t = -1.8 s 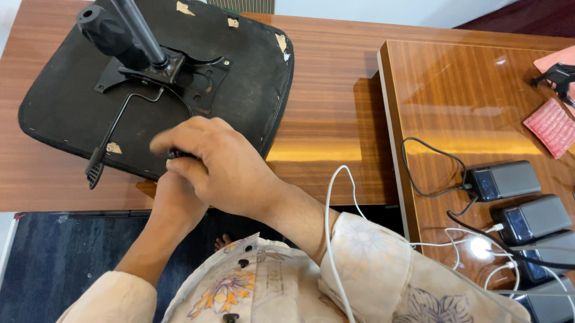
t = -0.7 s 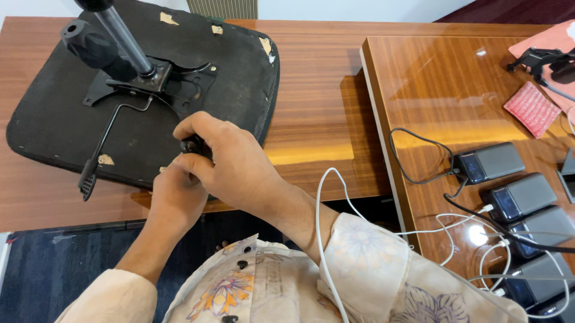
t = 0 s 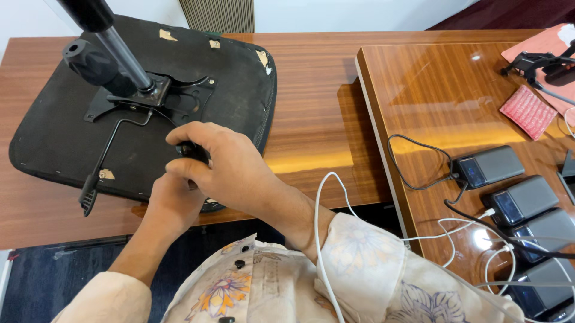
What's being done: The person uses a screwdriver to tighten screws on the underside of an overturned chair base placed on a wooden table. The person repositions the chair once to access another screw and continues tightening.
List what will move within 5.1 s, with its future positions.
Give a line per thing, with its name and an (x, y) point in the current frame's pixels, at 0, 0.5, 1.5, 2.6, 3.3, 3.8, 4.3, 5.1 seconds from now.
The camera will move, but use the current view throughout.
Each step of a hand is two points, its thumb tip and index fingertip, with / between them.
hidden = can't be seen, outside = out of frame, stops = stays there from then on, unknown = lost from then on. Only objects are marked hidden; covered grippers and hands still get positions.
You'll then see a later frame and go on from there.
black-handled screwdriver: (190, 158) (179, 173) (185, 169) (185, 170) (184, 171) (174, 180) (168, 195) (178, 173)
left hand: (210, 184)/(205, 176) (218, 181)/(214, 163) (211, 189)/(202, 187) (198, 187)/(198, 179) (207, 189)/(199, 183) (193, 198)/(190, 188) (191, 198)/(181, 189) (201, 184)/(195, 171)
right hand: (173, 166)/(172, 139) (162, 189)/(156, 165) (172, 184)/(170, 152) (174, 174)/(159, 160) (163, 182)/(154, 162) (158, 190)/(143, 173) (150, 214)/(132, 198) (175, 174)/(155, 156)

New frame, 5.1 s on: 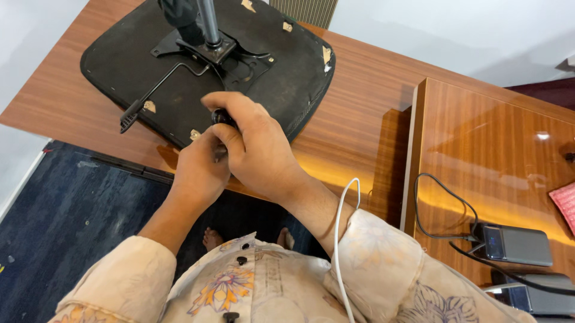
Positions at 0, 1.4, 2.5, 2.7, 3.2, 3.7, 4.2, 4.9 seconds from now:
black-handled screwdriver: (221, 128) (225, 137) (233, 134) (232, 136) (232, 130) (226, 128) (230, 129) (233, 137)
left hand: (235, 146)/(234, 133) (235, 161)/(239, 148) (240, 154)/(235, 138) (243, 153)/(241, 134) (242, 151)/(239, 136) (236, 149)/(237, 135) (238, 148)/(239, 136) (237, 150)/(232, 132)
right hand: (220, 126)/(209, 103) (213, 136)/(208, 116) (221, 128)/(219, 114) (229, 121)/(217, 109) (238, 119)/(222, 102) (223, 123)/(213, 103) (232, 122)/(221, 106) (215, 136)/(211, 121)

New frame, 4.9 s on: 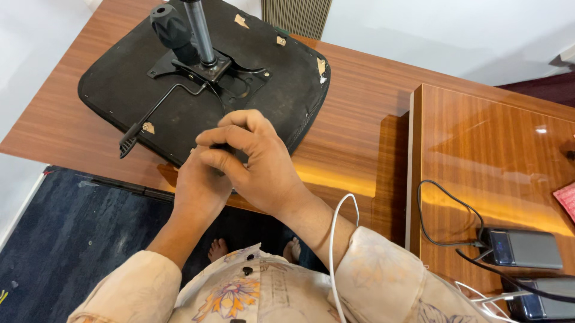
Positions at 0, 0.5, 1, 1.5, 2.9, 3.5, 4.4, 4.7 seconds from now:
black-handled screwdriver: (226, 153) (226, 151) (227, 150) (230, 154) (232, 147) (237, 142) (233, 144) (226, 152)
left hand: (231, 164)/(225, 147) (230, 166)/(226, 146) (233, 166)/(228, 149) (243, 163)/(238, 148) (250, 165)/(239, 150) (248, 163)/(242, 147) (248, 170)/(242, 154) (238, 175)/(233, 157)
right hand: (207, 154)/(202, 139) (211, 150)/(210, 140) (213, 148)/(213, 138) (218, 140)/(210, 128) (233, 139)/(220, 122) (238, 135)/(229, 116) (225, 147)/(219, 122) (212, 156)/(203, 134)

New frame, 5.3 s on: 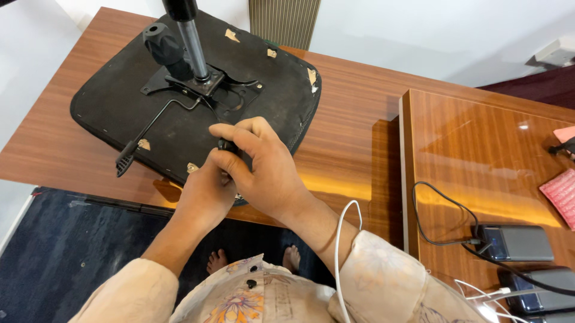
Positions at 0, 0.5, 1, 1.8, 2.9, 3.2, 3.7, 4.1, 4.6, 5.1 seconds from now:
black-handled screwdriver: (227, 154) (225, 161) (220, 155) (224, 154) (215, 152) (221, 156) (222, 157) (228, 154) (226, 150) (226, 148)
left hand: (237, 175)/(229, 161) (237, 181)/(232, 163) (231, 175)/(234, 163) (241, 174)/(237, 162) (228, 173)/(225, 160) (238, 174)/(233, 162) (232, 175)/(229, 168) (233, 181)/(226, 173) (238, 175)/(227, 170) (239, 174)/(230, 168)
right hand: (216, 156)/(214, 127) (214, 162)/(207, 141) (215, 154)/(206, 131) (218, 148)/(210, 131) (215, 158)/(203, 136) (214, 154)/(205, 139) (210, 155)/(201, 147) (216, 152)/(209, 144) (215, 151)/(212, 135) (209, 150)/(228, 131)

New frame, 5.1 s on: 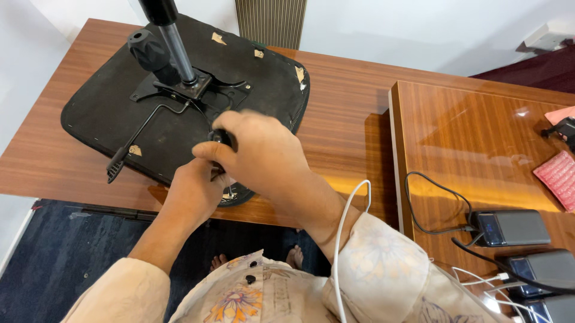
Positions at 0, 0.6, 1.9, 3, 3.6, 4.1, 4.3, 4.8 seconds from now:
black-handled screwdriver: (219, 148) (215, 158) (220, 157) (221, 167) (216, 173) (238, 160) (237, 156) (201, 167)
left hand: (234, 174)/(225, 168) (227, 180)/(226, 173) (234, 180)/(229, 169) (235, 184)/(235, 177) (233, 190)/(235, 177) (231, 212)/(219, 181) (225, 213)/(217, 181) (227, 212)/(225, 193)
right hand: (201, 151)/(219, 131) (209, 168)/(224, 155) (211, 158)/(230, 155) (219, 180)/(216, 169) (218, 185)/(214, 178) (240, 154)/(236, 143) (239, 150)/(236, 131) (191, 171)/(186, 142)

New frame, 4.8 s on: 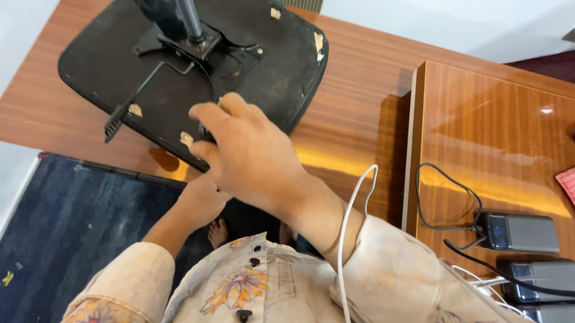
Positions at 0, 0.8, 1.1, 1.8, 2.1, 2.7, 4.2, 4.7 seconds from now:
black-handled screwdriver: (208, 142) (216, 175) (233, 154) (205, 164) (201, 168) (214, 158) (199, 164) (197, 152)
left hand: (230, 190)/(230, 170) (240, 176)/(237, 168) (230, 176)/(228, 174) (243, 182)/(240, 165) (242, 185)/(242, 168) (241, 179)/(238, 170) (246, 172)/(260, 159) (236, 152)/(251, 145)
right hand: (199, 147)/(195, 115) (216, 193)/(213, 191) (225, 153)/(237, 129) (215, 175)/(198, 156) (202, 183)/(189, 168) (222, 168)/(218, 165) (199, 179)/(188, 151) (197, 174)/(193, 137)

